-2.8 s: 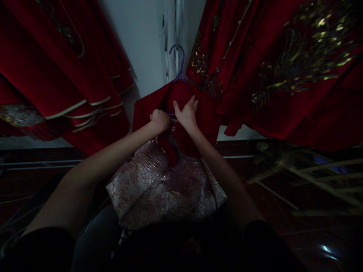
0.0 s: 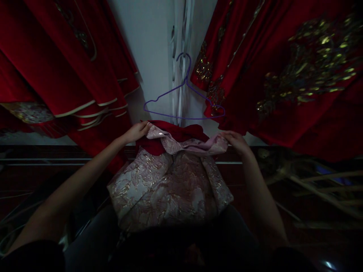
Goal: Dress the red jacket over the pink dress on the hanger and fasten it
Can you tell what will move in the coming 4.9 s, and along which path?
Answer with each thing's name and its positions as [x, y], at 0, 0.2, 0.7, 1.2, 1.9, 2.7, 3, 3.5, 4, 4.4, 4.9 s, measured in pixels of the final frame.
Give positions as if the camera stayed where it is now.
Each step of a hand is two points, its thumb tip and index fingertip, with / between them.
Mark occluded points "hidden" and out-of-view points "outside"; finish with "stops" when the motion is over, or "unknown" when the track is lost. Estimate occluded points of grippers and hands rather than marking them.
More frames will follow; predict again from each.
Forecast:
left hand: [153, 125]/[150, 130] [175, 119]/[173, 122] [191, 136]/[190, 133] [180, 138]/[179, 137] [185, 139]/[183, 138] [200, 140]/[198, 140] [192, 135]/[192, 138] [139, 116]/[140, 120] [142, 109]/[144, 113] [138, 114]/[140, 119] [148, 103]/[150, 109]
right hand: [222, 132]/[222, 134] [220, 134]/[219, 136] [233, 130]/[233, 130] [235, 125]/[234, 128] [238, 123]/[238, 124] [213, 99]/[213, 101] [210, 103]/[210, 101] [216, 100]/[216, 98] stops

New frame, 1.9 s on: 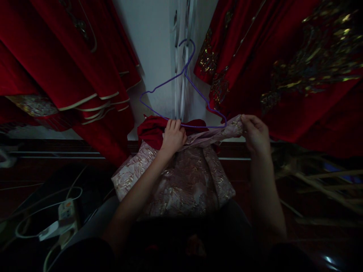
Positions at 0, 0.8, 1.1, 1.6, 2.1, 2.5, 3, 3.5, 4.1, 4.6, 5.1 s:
red jacket: [153, 131] [153, 131] [153, 131] [153, 131] [153, 131] [153, 131] [153, 131] [153, 131] [151, 135] [150, 126] [169, 112]
left hand: [187, 133]/[185, 133] [202, 134]/[200, 135] [194, 130]/[194, 132] [141, 110]/[142, 115] [143, 103]/[145, 107] [139, 108]/[141, 114] [150, 97]/[151, 103] [147, 111]/[148, 111] [154, 122]/[155, 116] [144, 97]/[144, 100] [171, 71]/[168, 76]
right hand: [242, 117]/[242, 118] [217, 92]/[216, 95] [213, 96]/[213, 94] [219, 93]/[219, 91] [220, 93]/[219, 92] [219, 93]/[219, 92] [219, 93]/[219, 92] [218, 94]/[218, 92] [218, 94]/[218, 93] [218, 93]/[218, 93] [212, 98]/[212, 97]

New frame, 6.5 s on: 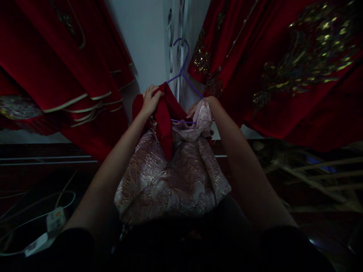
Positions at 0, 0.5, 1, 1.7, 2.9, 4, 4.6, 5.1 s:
red jacket: [164, 117] [166, 116] [171, 111] [175, 114] [181, 113] [180, 116] stops
left hand: [164, 90]/[163, 95] [167, 93]/[162, 95] [167, 96]/[163, 96] [170, 98]/[166, 98] [175, 124]/[170, 117] [182, 124]/[180, 123] stops

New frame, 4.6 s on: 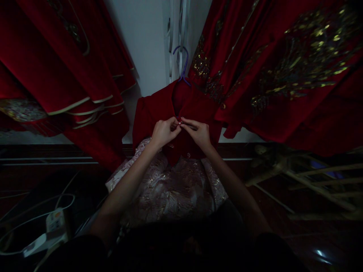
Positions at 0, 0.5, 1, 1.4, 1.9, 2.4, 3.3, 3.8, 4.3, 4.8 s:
left hand: [180, 127]/[180, 126] [182, 126]/[180, 124] [181, 126]/[180, 124] [181, 126]/[180, 124] [182, 125]/[181, 123] [182, 124]/[181, 124] [184, 128]/[187, 121] [175, 128]/[180, 122] [159, 127]/[163, 128] [160, 128]/[163, 128]
right hand: [183, 126]/[181, 118] [183, 124]/[181, 118] [182, 123]/[187, 117] [181, 123]/[187, 117] [183, 121]/[190, 118] [184, 122]/[191, 119] [184, 144]/[196, 120] [203, 126]/[201, 123] [191, 148]/[187, 137] [177, 140]/[177, 136]

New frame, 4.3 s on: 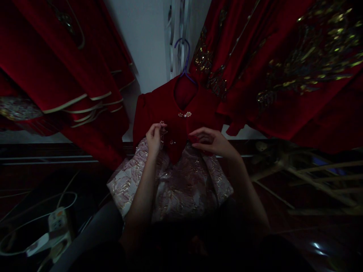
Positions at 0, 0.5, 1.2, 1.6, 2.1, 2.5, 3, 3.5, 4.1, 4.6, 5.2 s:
left hand: [160, 125]/[165, 127] [161, 127]/[164, 126] [164, 128]/[164, 126] [164, 130]/[163, 127] [164, 132]/[163, 129] [174, 149]/[174, 141] [172, 147]/[174, 145] stops
right hand: [195, 147]/[190, 135] [179, 139]/[179, 134] [170, 127]/[169, 121] [168, 128]/[167, 124] [179, 143]/[176, 140] [186, 144]/[184, 139] [185, 146]/[183, 143] [181, 148]/[180, 144] [179, 146]/[178, 143] stops

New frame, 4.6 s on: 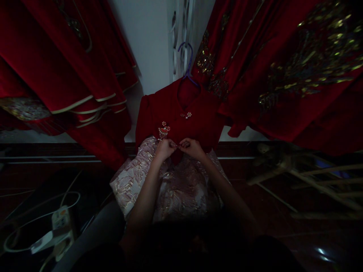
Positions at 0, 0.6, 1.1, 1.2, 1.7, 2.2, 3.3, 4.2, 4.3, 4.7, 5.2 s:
left hand: [176, 148]/[176, 147] [173, 147]/[175, 146] [172, 145]/[173, 143] [174, 146]/[176, 143] [176, 149]/[178, 148] [178, 148]/[178, 147] [178, 149]/[177, 147] [180, 147]/[177, 148] [179, 147]/[177, 148] [181, 147]/[178, 145] [165, 131]/[168, 131]
right hand: [181, 148]/[180, 145] [180, 148]/[179, 145] [194, 135]/[193, 133] [191, 140]/[191, 138] [187, 148]/[186, 144] [183, 150]/[183, 145] [181, 148]/[182, 147] [181, 147]/[182, 147] [181, 147]/[182, 147] [182, 147]/[183, 147] [186, 152]/[187, 152]

